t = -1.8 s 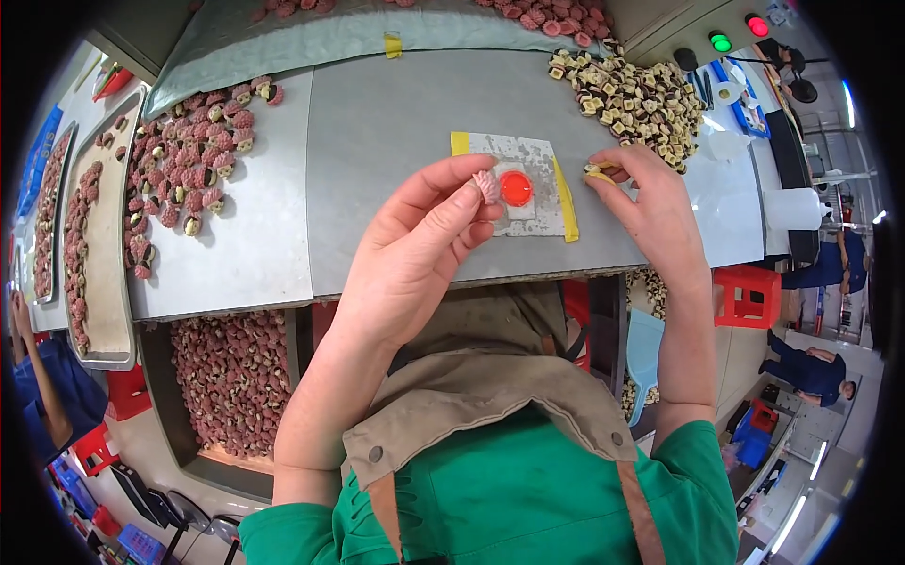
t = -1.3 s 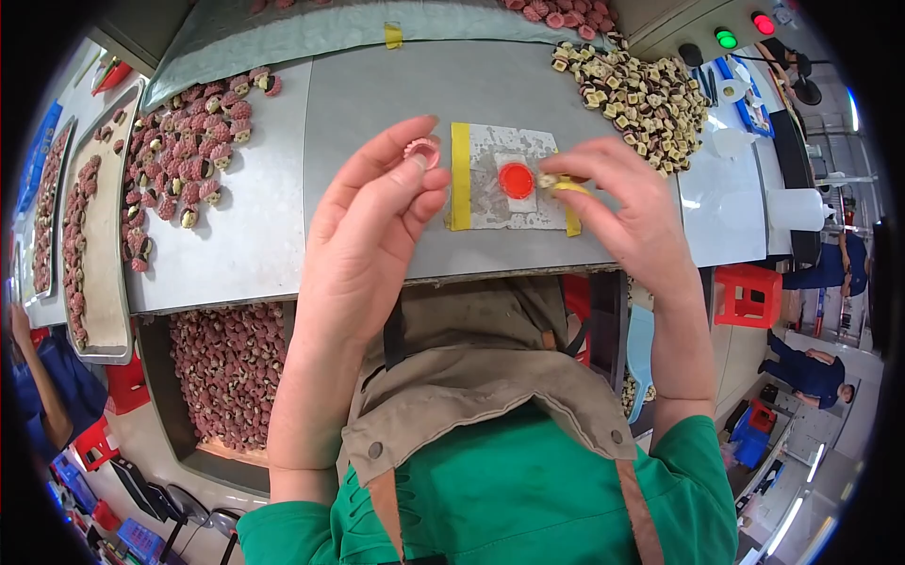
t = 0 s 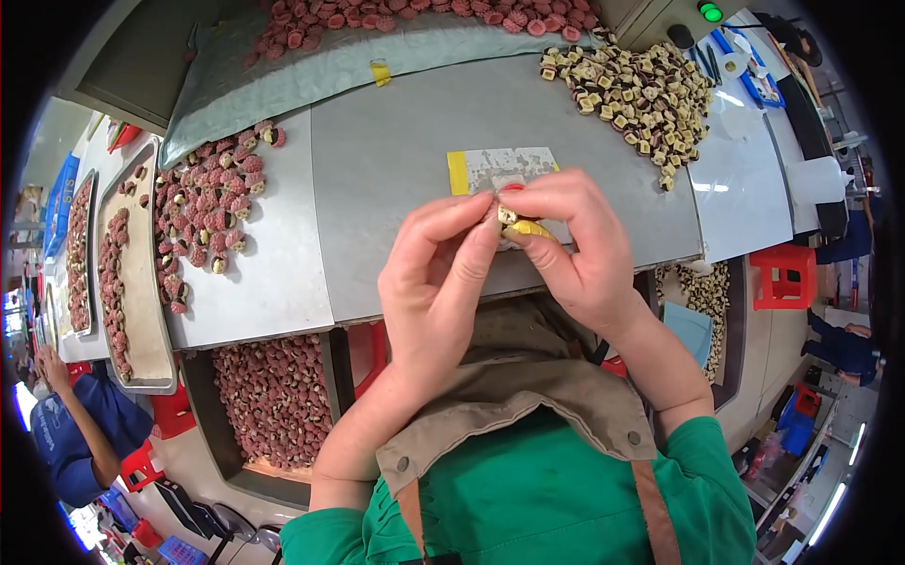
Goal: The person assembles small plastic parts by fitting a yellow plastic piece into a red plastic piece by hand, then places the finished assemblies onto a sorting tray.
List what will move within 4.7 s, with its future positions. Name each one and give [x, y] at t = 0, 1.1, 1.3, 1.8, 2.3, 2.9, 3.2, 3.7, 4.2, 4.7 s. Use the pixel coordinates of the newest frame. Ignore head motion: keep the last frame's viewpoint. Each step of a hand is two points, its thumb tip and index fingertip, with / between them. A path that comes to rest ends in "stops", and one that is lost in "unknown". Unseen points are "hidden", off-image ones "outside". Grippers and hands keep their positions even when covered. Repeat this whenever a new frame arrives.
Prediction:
yellow and brown plastic piece: hidden [599, 97] [600, 116] [601, 165] [600, 168] [511, 203] [513, 201] [517, 196] [494, 204] [523, 225]
left hand: [488, 232]/[483, 197] [121, 231]/[116, 228] [128, 214]/[115, 199] [379, 23]/[375, 11] [303, 64]/[302, 46] [443, 203]/[468, 168] [447, 209]/[475, 174] [446, 212]/[460, 179] [451, 208]/[471, 180] [496, 228]/[486, 179]
right hand: [511, 242]/[512, 203] [605, 115]/[604, 92] [598, 113]/[600, 99] [607, 179]/[603, 149] [615, 184]/[611, 156] [538, 213]/[522, 191] [542, 212]/[524, 190] [542, 210]/[527, 188] [517, 215]/[505, 184] [509, 240]/[515, 200]

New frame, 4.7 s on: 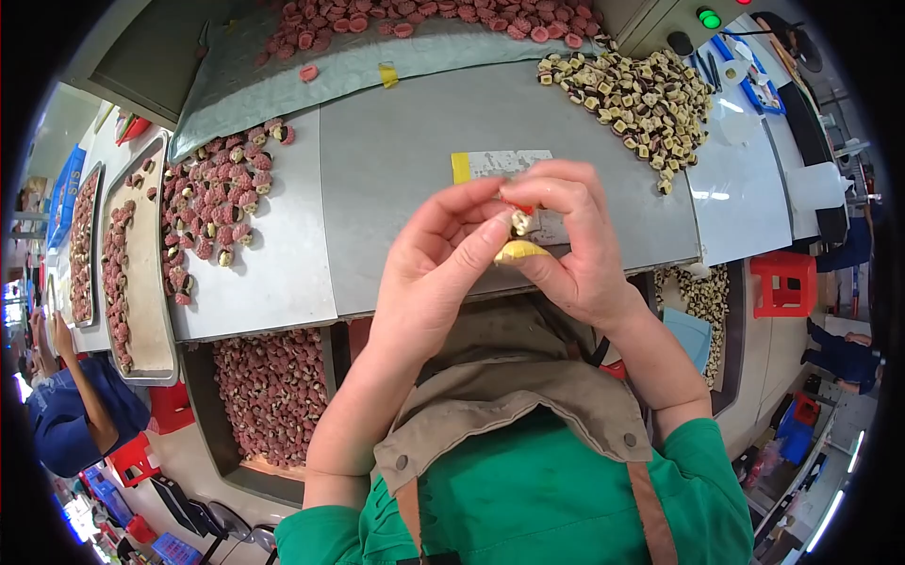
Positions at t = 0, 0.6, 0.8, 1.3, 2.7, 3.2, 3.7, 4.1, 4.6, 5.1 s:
red plastic cap piece: hidden hidden hidden hidden [469, 199] [471, 194] [473, 200] [489, 206] [514, 225] hidden
yellow and brown plastic piece: [665, 186] [665, 186] [667, 185] [674, 182] [580, 182] [517, 200] [516, 197] [499, 200] [525, 221] [539, 237]
left hand: [495, 224]/[485, 178] [508, 241]/[481, 181] [178, 182]/[177, 166] [175, 136]/[173, 112] [451, 196]/[476, 168] [442, 197]/[465, 164] [442, 205]/[465, 170] [468, 200]/[489, 176] [497, 219]/[499, 179] [541, 249]/[512, 185]
right hand: [507, 237]/[513, 197] [522, 251]/[527, 216] [653, 199]/[661, 175] [674, 194]/[682, 179] [600, 193]/[585, 163] [537, 208]/[523, 186] [536, 210]/[525, 190] [516, 212]/[511, 183] [516, 235]/[524, 193] [523, 248]/[535, 220]

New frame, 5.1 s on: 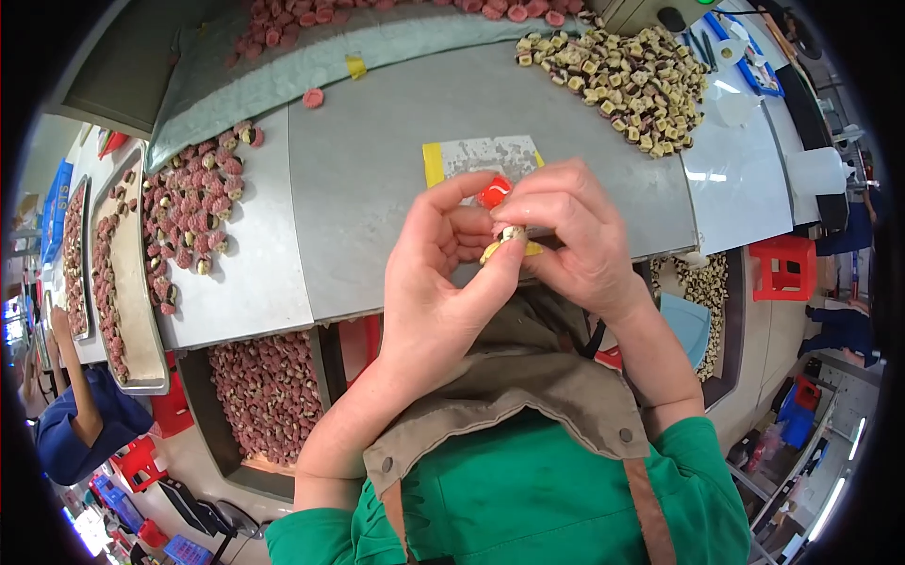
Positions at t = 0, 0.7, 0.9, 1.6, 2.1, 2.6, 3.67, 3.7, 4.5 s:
red plastic cap piece: hidden hidden hidden [378, 122] [444, 193] [437, 193] hidden hidden hidden
yellow and brown plastic piece: hidden hidden hidden [568, 151] [497, 192] [487, 199] [465, 196] [465, 197] [513, 238]
left hand: [515, 248]/[482, 179] [108, 240]/[98, 232] [185, 113]/[182, 96] [341, 119]/[369, 96] [408, 199]/[432, 160] [406, 205]/[426, 159] [434, 197]/[455, 164] [435, 198]/[457, 165] [521, 248]/[489, 181]
right hand: [497, 246]/[507, 216] [569, 87]/[572, 72] [563, 107]/[568, 91] [589, 164]/[574, 143] [527, 196]/[511, 171] [507, 207]/[491, 186] [479, 211]/[468, 179] [482, 214]/[469, 181] [499, 243]/[504, 214]

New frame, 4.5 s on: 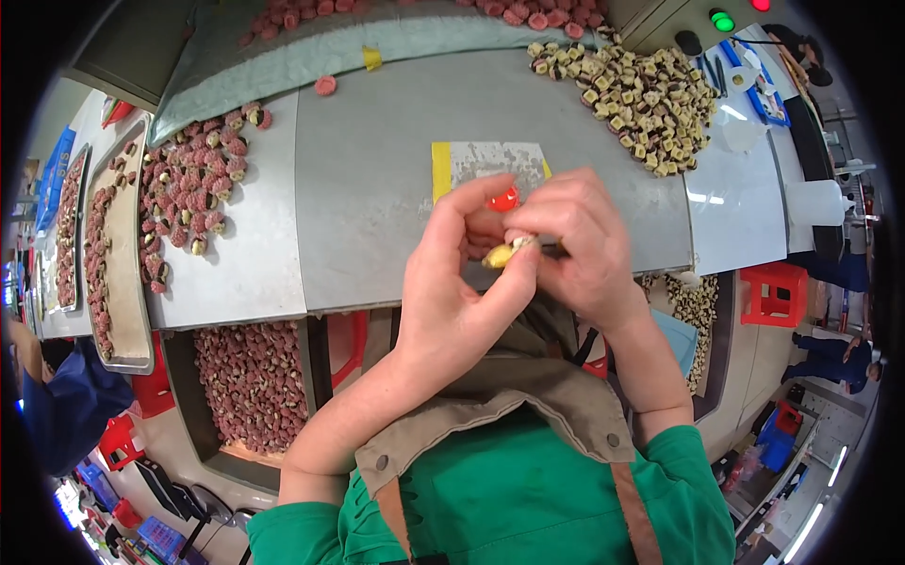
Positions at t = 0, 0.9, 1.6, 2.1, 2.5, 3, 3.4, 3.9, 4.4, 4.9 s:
red plastic cap piece: [325, 86] [333, 83] [440, 181] [460, 195] [457, 191] [458, 191] [468, 193] hidden hidden hidden
yellow and brown plastic piece: hidden hidden [597, 172] [590, 174] [497, 199] [496, 208] [473, 194] [478, 201] [505, 233] hidden
left hand: [527, 254]/[502, 185] [328, 90]/[321, 75] [427, 184]/[441, 156] [421, 200]/[449, 163] [418, 203]/[439, 160] [418, 201]/[443, 163] [428, 193]/[465, 175] [454, 207]/[462, 169] [506, 242]/[471, 166] [205, 166]/[202, 142]
right hand: [505, 247]/[514, 219] [545, 74]/[552, 55] [608, 189]/[606, 163] [607, 187]/[600, 164] [525, 208]/[509, 187] [522, 209]/[497, 191] [502, 204]/[483, 172] [494, 219]/[487, 181] [494, 255]/[500, 215] [578, 148]/[583, 112]

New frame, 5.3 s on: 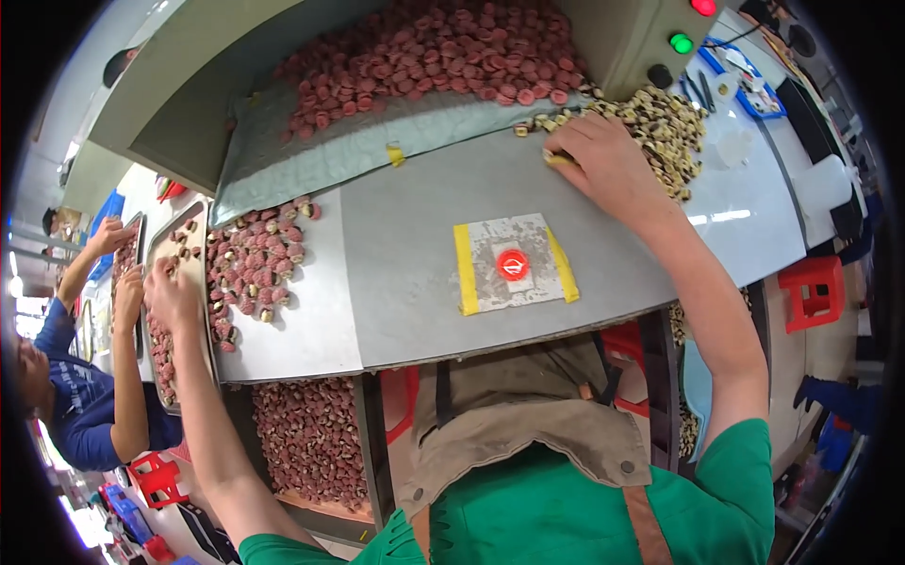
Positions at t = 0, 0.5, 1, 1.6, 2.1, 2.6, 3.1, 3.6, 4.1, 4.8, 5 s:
yellow and brown plastic piece: hidden [569, 226] [569, 237] [498, 278] [497, 282] [497, 280] [495, 266] [472, 288] [490, 291] [506, 312] hidden
left hand: [176, 267]/[165, 257] [365, 115]/[351, 118] [344, 123]/[349, 104] [367, 240]/[378, 220] [434, 282]/[455, 250] [431, 291]/[451, 257] [434, 288]/[452, 259] [447, 292]/[467, 272] [476, 308]/[470, 275] [510, 323]/[486, 271] [392, 292]/[381, 265]
right hand: [559, 165]/[556, 147] [585, 241]/[586, 223] [585, 251]/[576, 231] [521, 284]/[502, 268] [521, 283]/[502, 270] [520, 285]/[503, 270] [509, 278]/[499, 259] [490, 293]/[477, 273] [492, 304]/[492, 273] [495, 318]/[497, 299] [503, 329]/[502, 290]

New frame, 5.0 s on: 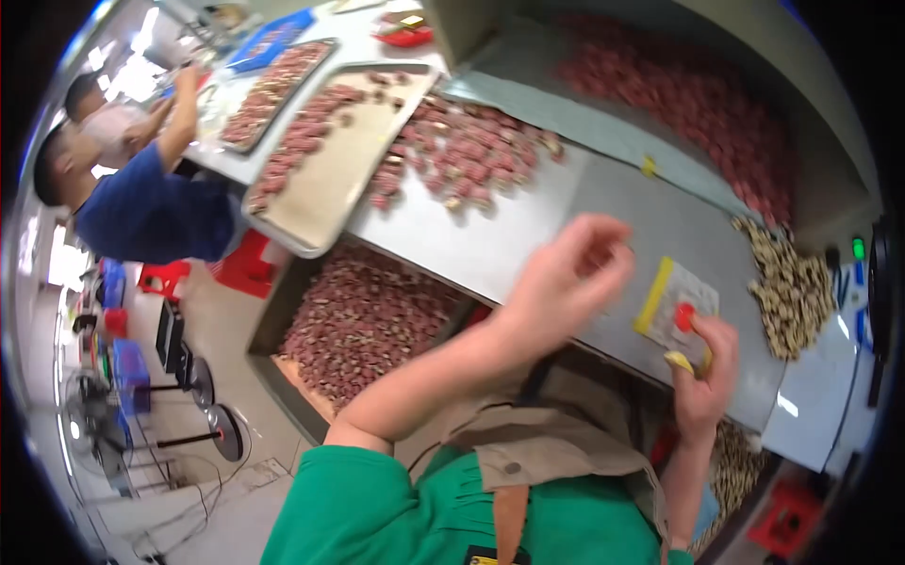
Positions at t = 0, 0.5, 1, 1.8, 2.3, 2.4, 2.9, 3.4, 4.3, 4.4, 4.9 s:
small translucent glue bottle: hidden hidden hidden [839, 336] [786, 357] [759, 350] [720, 336] [717, 333] [851, 363] [849, 355] [857, 357]
left hand: [624, 263]/[620, 235] [370, 95]/[368, 87] [405, 87]/[403, 62] [699, 191]/[721, 172] [693, 198]/[713, 177] [691, 199]/[714, 176] [687, 197]/[706, 174] [681, 192]/[700, 169] [701, 194]/[718, 176] [697, 191]/[714, 170] [695, 198]/[712, 180]
right hand: [671, 353]/[692, 322] [655, 348]/[667, 329] [760, 367]/[766, 359] [830, 328]/[840, 329] [773, 365]/[785, 344] [744, 366]/[761, 341] [713, 363]/[729, 332] [711, 360]/[727, 330] [839, 353]/[844, 351] [838, 344]/[844, 344] [810, 360]/[832, 353]

